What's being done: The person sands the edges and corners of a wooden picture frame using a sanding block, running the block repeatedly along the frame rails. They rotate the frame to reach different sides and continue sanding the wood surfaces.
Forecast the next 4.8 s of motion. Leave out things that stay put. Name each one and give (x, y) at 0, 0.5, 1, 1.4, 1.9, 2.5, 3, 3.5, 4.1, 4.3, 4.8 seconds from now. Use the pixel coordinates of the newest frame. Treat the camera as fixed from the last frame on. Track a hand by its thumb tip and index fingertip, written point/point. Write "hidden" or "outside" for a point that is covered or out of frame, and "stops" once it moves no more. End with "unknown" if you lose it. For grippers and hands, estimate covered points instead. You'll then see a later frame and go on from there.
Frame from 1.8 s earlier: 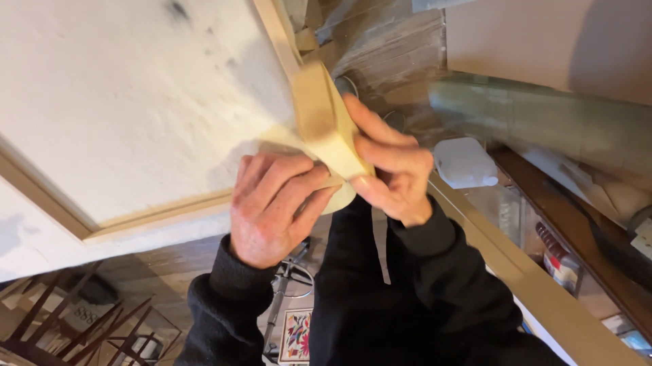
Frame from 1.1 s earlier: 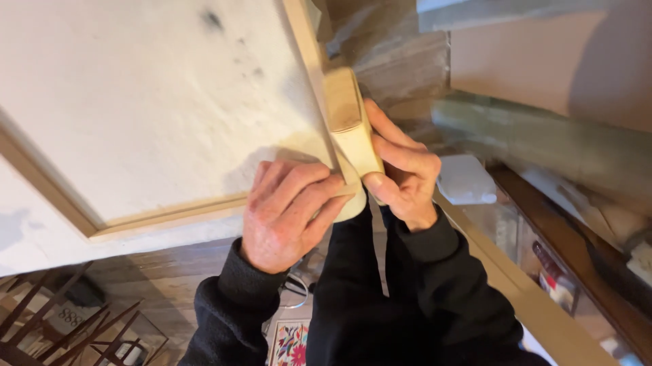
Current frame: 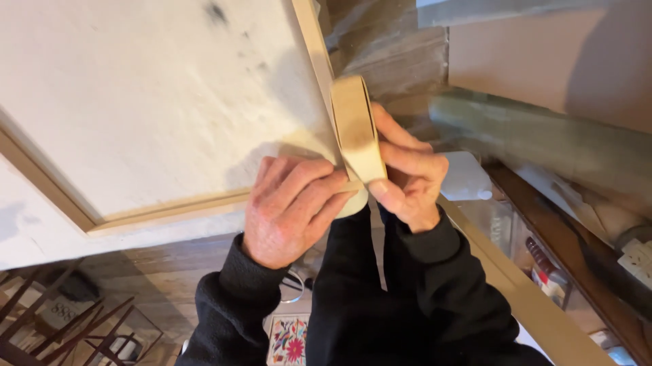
yellow sanding block: (358, 130) (357, 120) (357, 143) (351, 124) (351, 124) (342, 133) (353, 167) (340, 126) (335, 130) (395, 169) (425, 187)
wooden picture frame: (212, 205) (209, 197) (205, 203) (203, 205) (200, 215) (203, 219) (201, 222) (199, 227) (201, 221) (204, 218) (200, 227)
left hand: (346, 193)/(342, 178) (344, 190)/(342, 174) (339, 191)/(337, 179) (339, 191)/(335, 173) (340, 194)/(337, 183) (339, 195)/(334, 182) (340, 198)/(334, 187) (338, 198)/(332, 185) (338, 196)/(331, 184) (338, 195)/(333, 177) (343, 211)/(352, 206)
right hand: (374, 184)/(366, 141) (368, 178)/(360, 145) (373, 189)/(363, 153) (368, 174)/(356, 137) (360, 175)/(358, 134) (359, 184)/(361, 140) (366, 204)/(367, 163) (358, 175)/(357, 128) (357, 178)/(357, 137) (395, 188)/(399, 153) (427, 206)/(429, 172)

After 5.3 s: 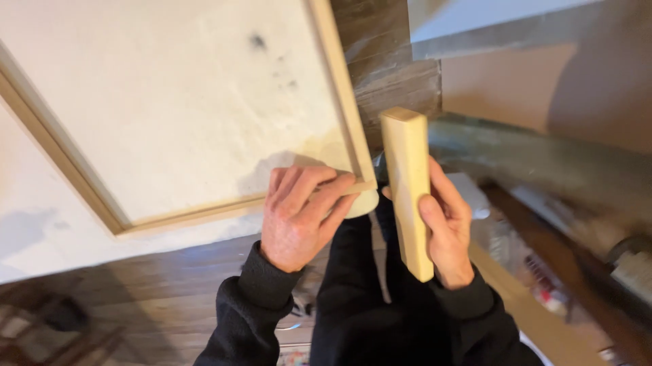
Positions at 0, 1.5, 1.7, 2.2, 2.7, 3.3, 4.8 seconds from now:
yellow sanding block: (409, 191) (433, 191) (428, 193) (380, 160) (357, 175) (324, 137) (517, 187)
wooden picture frame: (236, 207) (210, 202) (211, 199) (211, 197) (195, 196) (192, 197) (182, 296)
left hand: (347, 197)/(346, 180) (330, 197)/(333, 174) (337, 187)/(334, 167) (325, 183)/(304, 167) (314, 180)/(290, 169) (314, 176)/(283, 181) (341, 294)/(332, 272)
right hand: (424, 200)/(423, 160) (446, 201)/(451, 156) (440, 205)/(450, 158) (382, 205)/(372, 179) (369, 206)/(346, 179) (360, 172)/(327, 148) (511, 214)/(529, 181)

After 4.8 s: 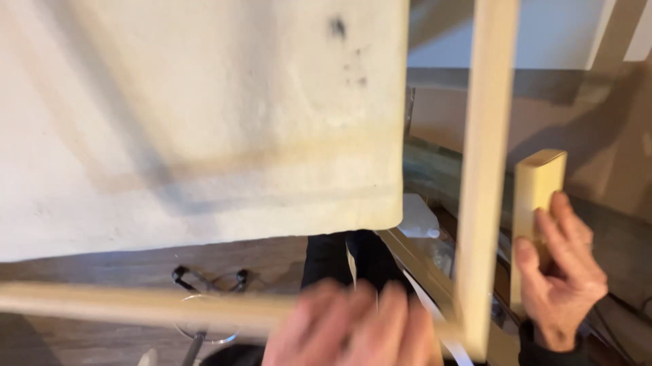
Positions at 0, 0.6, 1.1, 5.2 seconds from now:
yellow sanding block: (536, 219) (524, 243) (508, 245) (354, 286)
wooden picture frame: (209, 310) (229, 230) (215, 185) (204, 199)
left hand: (408, 312)/(406, 287) (393, 239)/(386, 217) (369, 192)/(386, 172) (90, 228)/(81, 200)
right hand: (526, 242)/(550, 215) (507, 256)/(524, 230) (498, 259)/(512, 237) (414, 308)/(414, 283)

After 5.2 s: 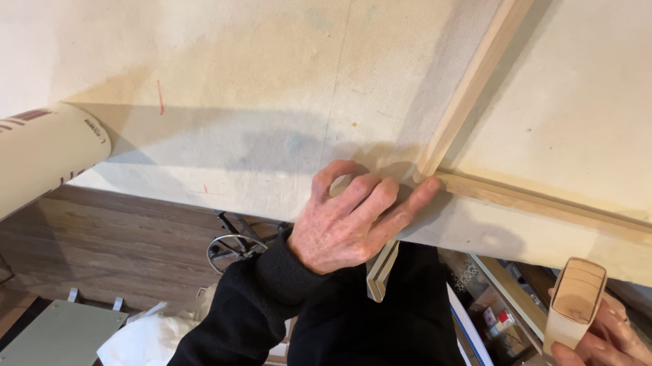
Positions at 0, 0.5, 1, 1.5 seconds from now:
yellow sanding block: (574, 310) (380, 262) (296, 229) (366, 213)
white glue bottle with brown nozzle: (41, 161) (41, 161) (47, 218) (536, 357)
left hand: (392, 203)/(431, 178) (251, 265)/(221, 277) (90, 206)/outside outside/(458, 337)
right hand: (604, 338)/(621, 318) (396, 292)/(383, 281) (298, 249)/(277, 233) outside/(507, 254)

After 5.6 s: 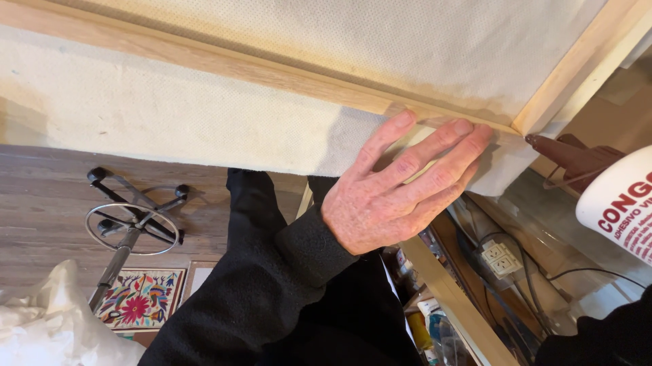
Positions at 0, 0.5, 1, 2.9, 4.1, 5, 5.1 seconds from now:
yellow sanding block: hidden hidden outside (115, 307) (640, 190) (583, 126) (554, 107)
left hand: (446, 172)/(471, 155) (447, 177)/(473, 159) (433, 183)/(463, 169) unknown

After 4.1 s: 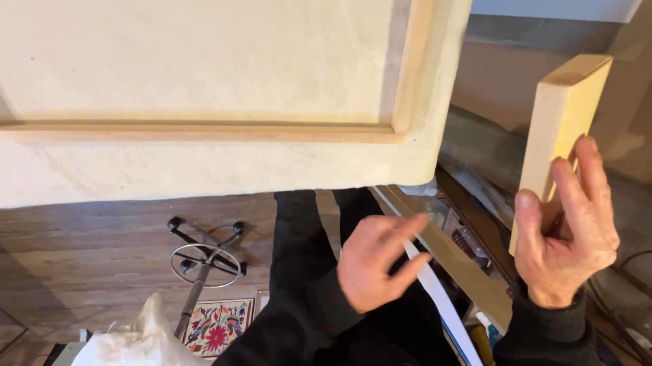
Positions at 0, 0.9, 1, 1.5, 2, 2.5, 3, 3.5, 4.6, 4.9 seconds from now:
yellow sanding block: (558, 147) (453, 106) (420, 97) (411, 101) (397, 110) (380, 111) (394, 75) (431, 83) (425, 75) (428, 70)
left hand: (423, 254)/(421, 215) (330, 242)/(301, 237) (340, 220)/(307, 187) (348, 180)/(308, 151) (350, 181)/(310, 152) (352, 180)/(313, 151) (353, 180)/(313, 151) (352, 179)/(314, 151) (342, 173)/(308, 148) (343, 173)/(308, 149)
right hand: (527, 193)/(562, 166) (438, 170)/(443, 134) (424, 164)/(426, 128) (412, 160)/(398, 133) (411, 162)/(402, 132) (419, 157)/(409, 128) (417, 147)/(415, 123) (422, 156)/(415, 138) (417, 155)/(407, 127) (425, 155)/(416, 121)

